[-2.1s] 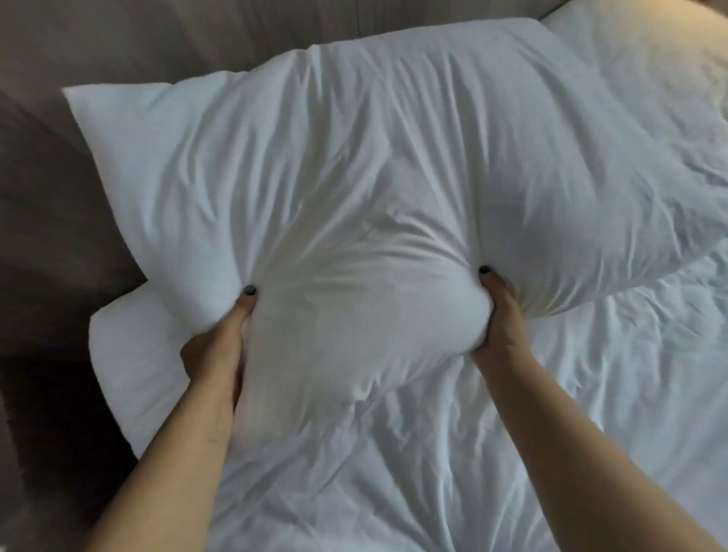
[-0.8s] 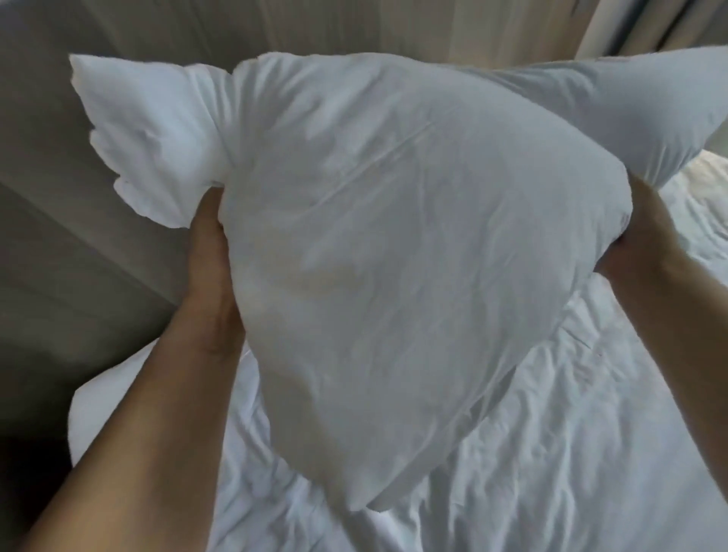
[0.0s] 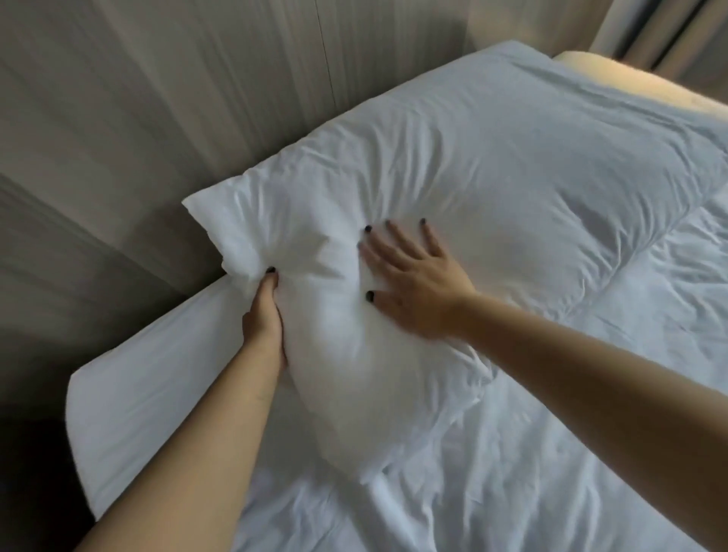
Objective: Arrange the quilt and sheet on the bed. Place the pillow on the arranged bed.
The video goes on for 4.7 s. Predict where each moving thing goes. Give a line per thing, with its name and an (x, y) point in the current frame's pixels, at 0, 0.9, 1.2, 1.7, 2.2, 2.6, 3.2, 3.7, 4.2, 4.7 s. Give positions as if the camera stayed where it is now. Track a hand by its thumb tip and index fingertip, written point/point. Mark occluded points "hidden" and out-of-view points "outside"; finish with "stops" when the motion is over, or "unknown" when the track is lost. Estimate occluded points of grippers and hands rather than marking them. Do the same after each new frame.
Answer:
white pillow: (455, 233) (443, 230) (439, 229) (448, 228) (446, 227) (446, 227) (446, 227) (446, 227) hidden hidden
left hand: (278, 263)/(291, 285) (451, 167)/(418, 130) (444, 194)/(412, 155) (398, 311)/(364, 267) (249, 473)/(224, 399) unknown
right hand: (372, 282)/(367, 233) (519, 162)/(526, 127) (548, 158)/(567, 136) (419, 280)/(408, 238) (335, 430)/(332, 375) outside unknown

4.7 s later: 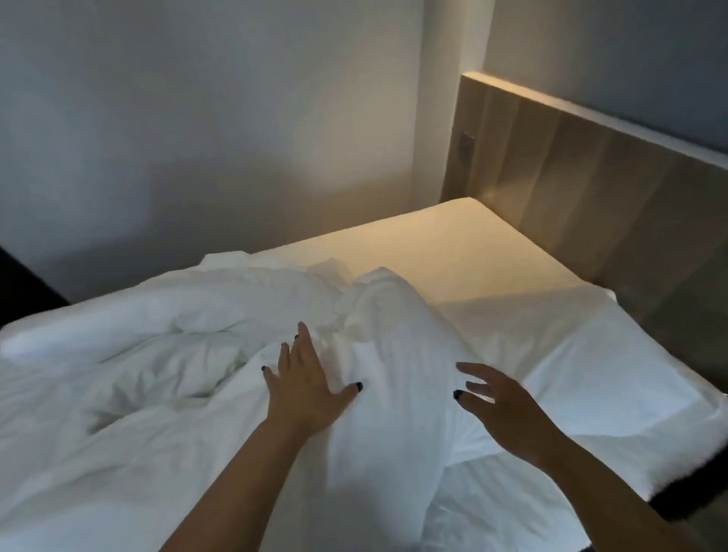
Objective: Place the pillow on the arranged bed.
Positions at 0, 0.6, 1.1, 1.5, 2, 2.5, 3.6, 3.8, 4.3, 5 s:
plump white pillow: (381, 404) (415, 400) (582, 515) hidden hidden hidden hidden hidden hidden hidden
left hand: (361, 378)/(297, 323) (386, 386)/(356, 380) (527, 346)/(455, 339) unknown
right hand: (455, 390)/(451, 362) (494, 413)/(489, 404) (609, 453)/(515, 450) unknown

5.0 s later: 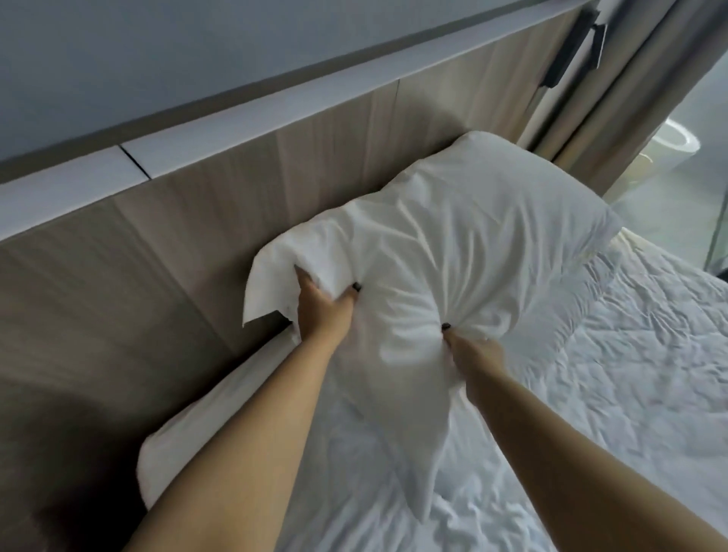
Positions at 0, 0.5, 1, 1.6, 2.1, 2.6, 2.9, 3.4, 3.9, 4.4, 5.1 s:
plump white pillow: (438, 267) (462, 278) stops
left hand: (357, 285)/(295, 268) (343, 345)/(316, 309) unknown
right hand: (446, 334)/(458, 339) (449, 369)/(478, 323) unknown

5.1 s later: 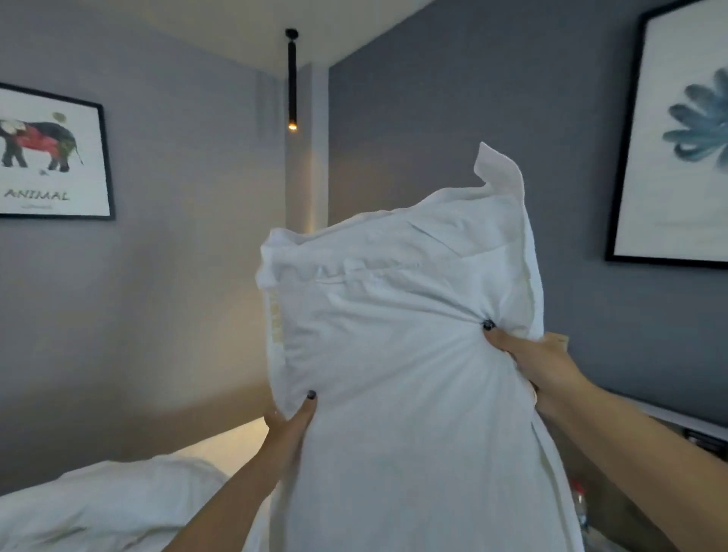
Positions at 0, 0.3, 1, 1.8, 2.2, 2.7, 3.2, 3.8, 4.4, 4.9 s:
white pillow with flanged edge: (409, 387) (506, 403) outside outside outside outside outside hidden hidden hidden
left hand: (315, 388)/(285, 404) (422, 403)/(399, 419) outside/(700, 539) outside outside outside outside unknown
right hand: (482, 332)/(488, 334) (623, 345)/(635, 364) outside/(715, 508) outside unknown

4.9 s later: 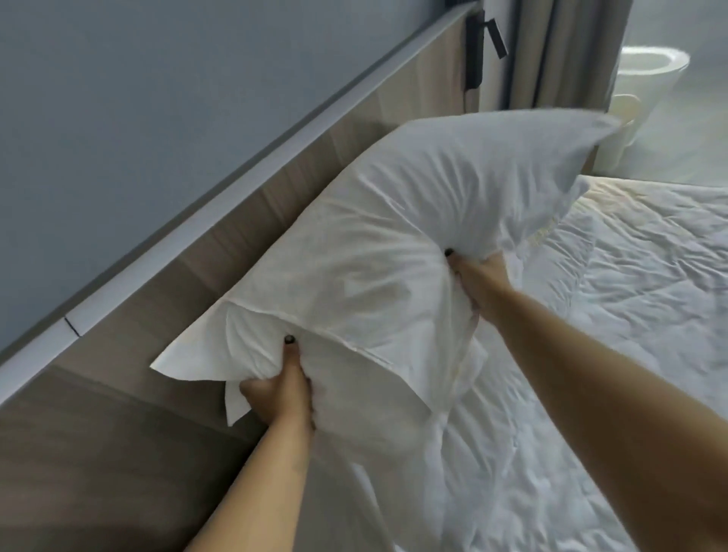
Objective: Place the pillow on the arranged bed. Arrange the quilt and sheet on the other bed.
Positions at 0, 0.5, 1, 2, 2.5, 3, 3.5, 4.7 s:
white pillow with flanged edge: (387, 273) (395, 280) (413, 262) (421, 265) (421, 265) hidden hidden hidden
left hand: (296, 334)/(279, 362) (352, 354)/(351, 389) (309, 347)/(228, 328) (293, 418)/(272, 378) outside unknown
right hand: (446, 251)/(470, 254) (471, 248)/(479, 255) (367, 277)/(388, 219) (365, 377)/(372, 336) outside unknown

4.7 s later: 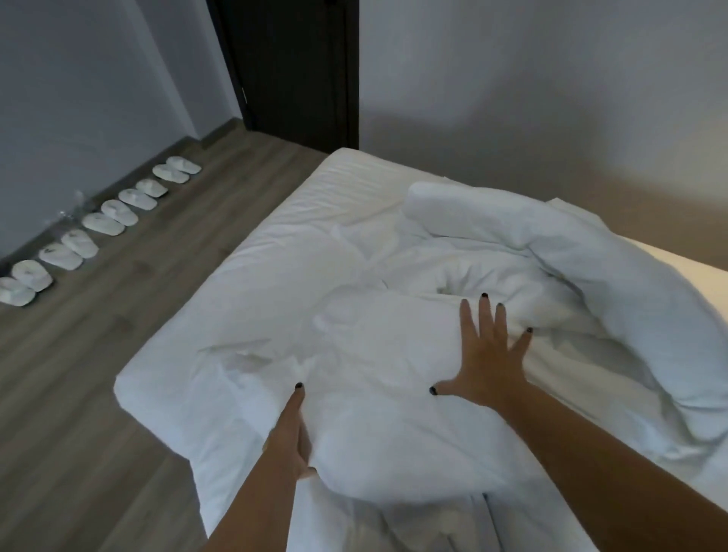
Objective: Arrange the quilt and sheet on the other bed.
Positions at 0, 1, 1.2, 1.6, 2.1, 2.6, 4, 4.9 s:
white quilt: (478, 364) (599, 431) (566, 443) (524, 436) (493, 398) (647, 418) (590, 409) (507, 392)
left hand: (317, 382)/(315, 411) (727, 353)/(633, 305) (565, 391)/(507, 353) (372, 497)/(324, 476) (361, 388)/(341, 364) (555, 421)/(508, 382) (684, 456)/(646, 416) (444, 393)/(428, 417)
right hand: (425, 386)/(470, 301) outside (711, 473)/outside (470, 473)/(482, 393) (494, 348)/(481, 293) outside (626, 351)/(609, 319) (456, 433)/(452, 413)

